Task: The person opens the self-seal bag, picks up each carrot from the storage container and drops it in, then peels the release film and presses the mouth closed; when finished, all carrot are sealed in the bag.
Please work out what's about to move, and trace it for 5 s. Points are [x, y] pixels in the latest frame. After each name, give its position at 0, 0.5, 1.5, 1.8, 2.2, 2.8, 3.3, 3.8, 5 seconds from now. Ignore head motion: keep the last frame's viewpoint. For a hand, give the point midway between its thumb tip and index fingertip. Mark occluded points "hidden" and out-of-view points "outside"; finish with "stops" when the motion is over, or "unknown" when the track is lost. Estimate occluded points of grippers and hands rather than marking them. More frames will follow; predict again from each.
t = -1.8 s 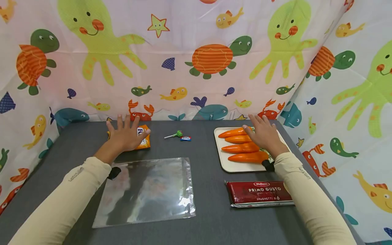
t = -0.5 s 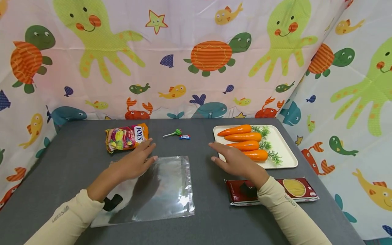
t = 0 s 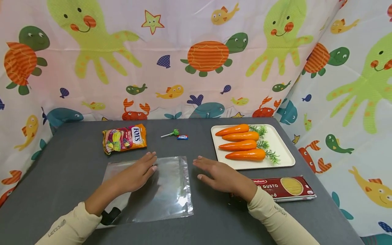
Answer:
left hand: [160, 163] [168, 177] [172, 180] [170, 179] [170, 179] [169, 174] [169, 170] stops
right hand: [197, 169] [187, 185] [186, 190] [187, 189] [187, 189] [190, 186] [192, 177] [214, 164] [259, 148]

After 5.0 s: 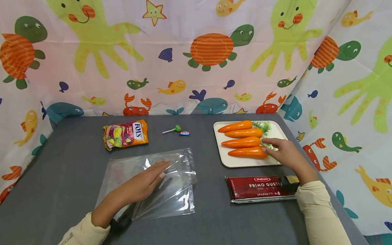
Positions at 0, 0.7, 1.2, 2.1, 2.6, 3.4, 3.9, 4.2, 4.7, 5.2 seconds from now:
orange carrot with green leaves: [249, 152] [248, 153] [247, 156] [240, 153] [229, 156] [206, 166] [193, 173] [186, 178] [179, 183] [173, 190]
right hand: [262, 145] [261, 150] [260, 155] [252, 152] [242, 153] [218, 161] [206, 167] [199, 171] [192, 176] [188, 182]

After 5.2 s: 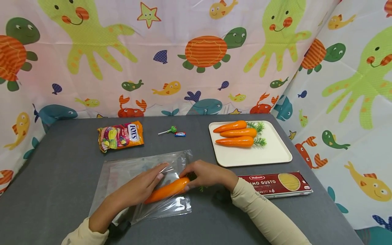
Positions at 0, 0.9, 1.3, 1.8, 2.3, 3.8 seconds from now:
right hand: [184, 182] [194, 172] [213, 157] [235, 143] [247, 139] [246, 140]

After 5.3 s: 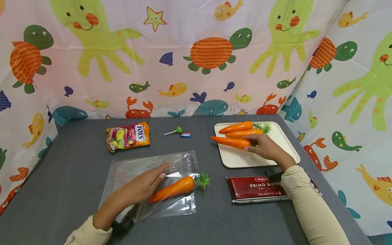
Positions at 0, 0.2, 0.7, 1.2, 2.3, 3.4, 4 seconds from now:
orange carrot with green leaves: [233, 142] [229, 143] [221, 148] [213, 153] [195, 171] [184, 176] [179, 180]
right hand: [243, 144] [240, 144] [232, 148] [226, 152] [206, 165] [195, 170] [191, 174]

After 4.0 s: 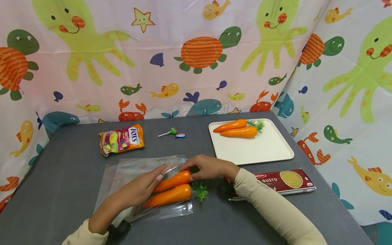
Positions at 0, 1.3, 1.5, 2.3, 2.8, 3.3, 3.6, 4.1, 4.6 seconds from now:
clear self-seal plastic bag: [149, 189] [149, 189] [149, 190] [149, 189] [149, 190] [149, 193] [149, 194] [151, 195] [152, 197]
left hand: [169, 170] [168, 169] [168, 170] [170, 171] [172, 174] [175, 178] [175, 178] [182, 170] [186, 154]
right hand: [186, 175] [197, 161] [199, 161] [209, 184] [206, 200] [203, 199] [202, 198] [202, 205] [202, 206]

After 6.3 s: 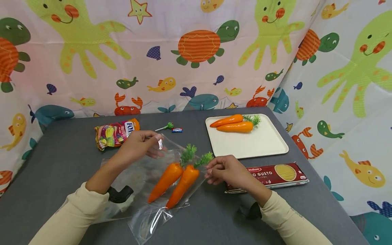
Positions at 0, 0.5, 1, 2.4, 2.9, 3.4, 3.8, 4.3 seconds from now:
clear self-seal plastic bag: [156, 184] [162, 173] [165, 165] [167, 156] [164, 157] [163, 155] [167, 153] [174, 153]
orange carrot with green leaves: [184, 185] [191, 176] [194, 164] [198, 152] [194, 161] [190, 162] [186, 164] [191, 165]
orange carrot with green leaves: [167, 180] [173, 173] [176, 164] [177, 162] [174, 168] [170, 165] [165, 167] [169, 169]
left hand: [165, 139] [160, 134] [156, 131] [144, 126] [143, 129] [140, 127] [149, 122] [164, 123]
right hand: [209, 171] [214, 160] [217, 149] [216, 124] [208, 127] [211, 123] [213, 122] [196, 122]

